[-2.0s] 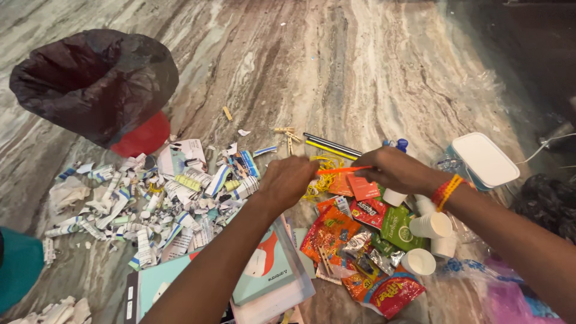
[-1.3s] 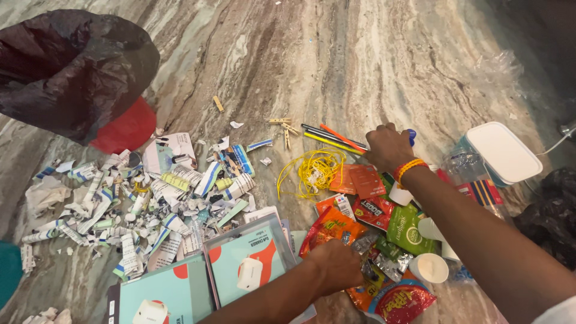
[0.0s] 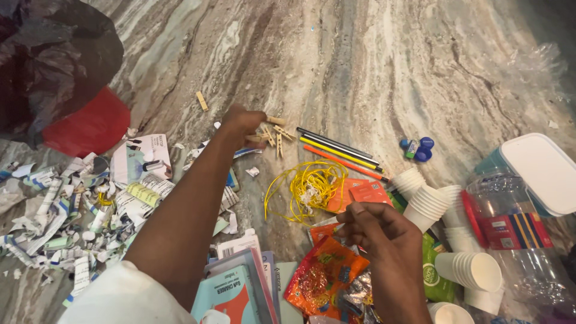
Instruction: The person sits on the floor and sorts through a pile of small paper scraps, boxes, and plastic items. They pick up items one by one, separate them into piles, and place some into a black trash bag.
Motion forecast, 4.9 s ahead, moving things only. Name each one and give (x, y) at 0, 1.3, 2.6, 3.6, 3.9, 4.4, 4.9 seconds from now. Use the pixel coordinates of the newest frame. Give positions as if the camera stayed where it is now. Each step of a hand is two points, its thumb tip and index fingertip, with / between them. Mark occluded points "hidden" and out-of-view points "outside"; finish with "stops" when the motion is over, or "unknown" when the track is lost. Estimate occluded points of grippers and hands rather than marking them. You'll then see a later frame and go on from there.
wooden clothespins: (259, 138) (242, 115) (255, 122) stops
small yellow wire loop: (104, 199) (104, 199) (104, 199) (119, 200) (136, 191) (140, 208) (128, 186)
left hand: (268, 115)/(259, 120) (296, 137)/(275, 113) (66, 302)/(47, 287) outside/(40, 279) outside/(57, 296) outside/(60, 296) outside/(69, 285)
right hand: (360, 208)/(350, 213) (349, 216)/(338, 220) (340, 240)/(336, 233) (82, 219)/(82, 213) (109, 215)/(112, 206) (107, 230)/(105, 213) (84, 198)/(95, 189)

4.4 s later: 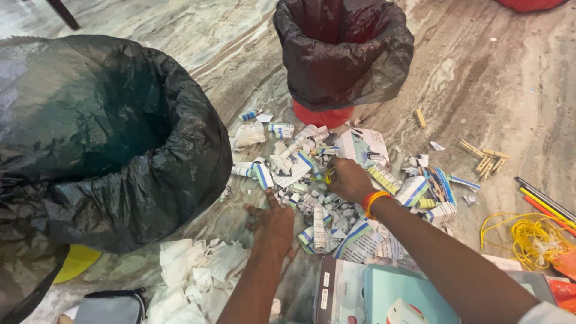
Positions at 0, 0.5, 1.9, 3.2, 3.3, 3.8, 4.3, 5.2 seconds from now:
small yellow wire loop: (328, 176) (350, 155) hidden hidden hidden hidden hidden hidden
blue pen: hidden hidden hidden hidden hidden (356, 186) (504, 142) (538, 178)
pile of torn paper scraps: (333, 196) (333, 196) (333, 196) (348, 183) stops
left hand: (287, 252)/(288, 217) (289, 252)/(287, 212) (283, 249)/(276, 205) (290, 251)/(288, 212) (290, 251)/(287, 210) (291, 249)/(288, 211) (289, 250)/(285, 210) (289, 252)/(280, 206)
right hand: (330, 183)/(330, 169) (363, 154)/(363, 149) (514, 213)/(523, 185) (386, 152)/(386, 137) (372, 164)/(367, 160) (359, 188)/(356, 182) (496, 149)/(494, 137) (482, 175)/(484, 159)

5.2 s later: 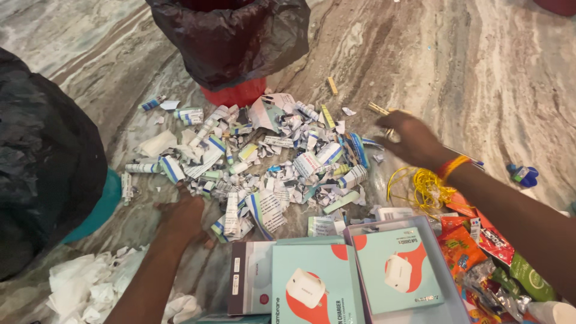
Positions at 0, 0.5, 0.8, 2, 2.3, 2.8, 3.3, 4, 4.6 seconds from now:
blue pen: (426, 139) (443, 154) stops
right hand: (376, 140)/(377, 124) (259, 210)/(238, 174) (254, 240)/(224, 212) (296, 150)/(294, 142) (267, 207)/(248, 167) (263, 138)/(270, 131) (326, 200)/(300, 156) (322, 117)/(328, 97) (307, 179)/(313, 158)

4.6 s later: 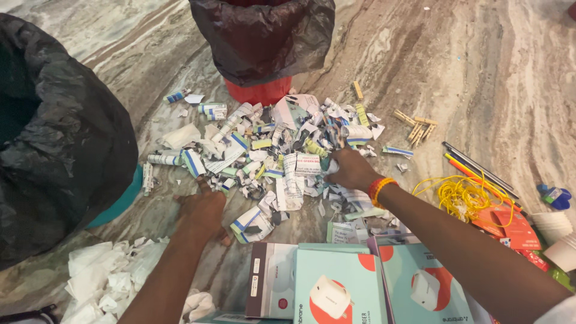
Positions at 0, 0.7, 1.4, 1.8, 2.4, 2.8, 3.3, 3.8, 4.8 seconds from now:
flattened teal carton with white flaps: (328, 165) (322, 142) (344, 138) (405, 160) (424, 290) (421, 289) (412, 290) stops
right hand: (325, 182)/(332, 162) (327, 161)/(337, 138) (349, 135)/(366, 100) (409, 152)/(430, 104) (426, 276)/(433, 224) (421, 277)/(433, 230) (389, 228)/(404, 199) (259, 154)/(258, 148) (282, 139)/(286, 130)

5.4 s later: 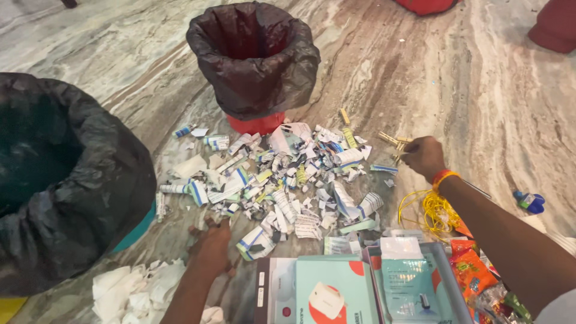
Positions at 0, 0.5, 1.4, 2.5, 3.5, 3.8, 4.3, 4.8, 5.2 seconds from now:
flattened white Maxtop carton: (291, 137) (291, 137) (291, 137) (288, 136) (328, 191) (343, 243) (385, 261) (384, 262) (404, 261)
blue and white paper strip: (383, 168) (375, 167) (344, 178) hidden hidden hidden hidden hidden hidden
left hand: (229, 273)/(225, 219) (227, 276)/(224, 222) (230, 274)/(223, 220) (233, 268)/(225, 221) (234, 249)/(232, 244) (281, 259)/(270, 260) (378, 294)/(365, 264) (394, 313)/(377, 260) (370, 284)/(346, 234)
right hand: (403, 157)/(406, 150) (384, 187)/(373, 164) (270, 203)/(269, 166) (290, 159)/(290, 150) (374, 193)/(372, 184) (400, 273)/(397, 255) (448, 306)/(440, 294) (409, 323)/(415, 290) (399, 308)/(405, 281)

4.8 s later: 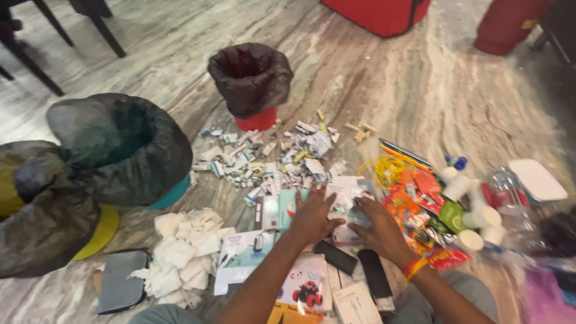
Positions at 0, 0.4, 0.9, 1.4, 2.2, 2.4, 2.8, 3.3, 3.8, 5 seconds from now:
flattened white Maxtop carton: (347, 205) (361, 204) stops
crumpled white tissue: (210, 153) (210, 153) (210, 153) (216, 155) (229, 149) (244, 147) (249, 142) (247, 166) (210, 204) (196, 222)
left hand: (343, 222)/(333, 193) (323, 199)/(312, 177) (227, 177)/(216, 166) (222, 162)/(217, 159) (237, 150)/(227, 145) (252, 159)/(246, 138) (248, 139)/(243, 137) (244, 156)/(255, 151) (182, 197)/(192, 199) (201, 229)/(194, 221)
right hand: (352, 226)/(356, 207) (341, 212)/(346, 198) (272, 175)/(276, 166) (261, 188)/(262, 180) (268, 178)/(269, 174) (270, 177)/(272, 174) (274, 169)/(277, 163) (243, 177)/(246, 152) (212, 211)/(211, 198) (203, 248)/(206, 247)

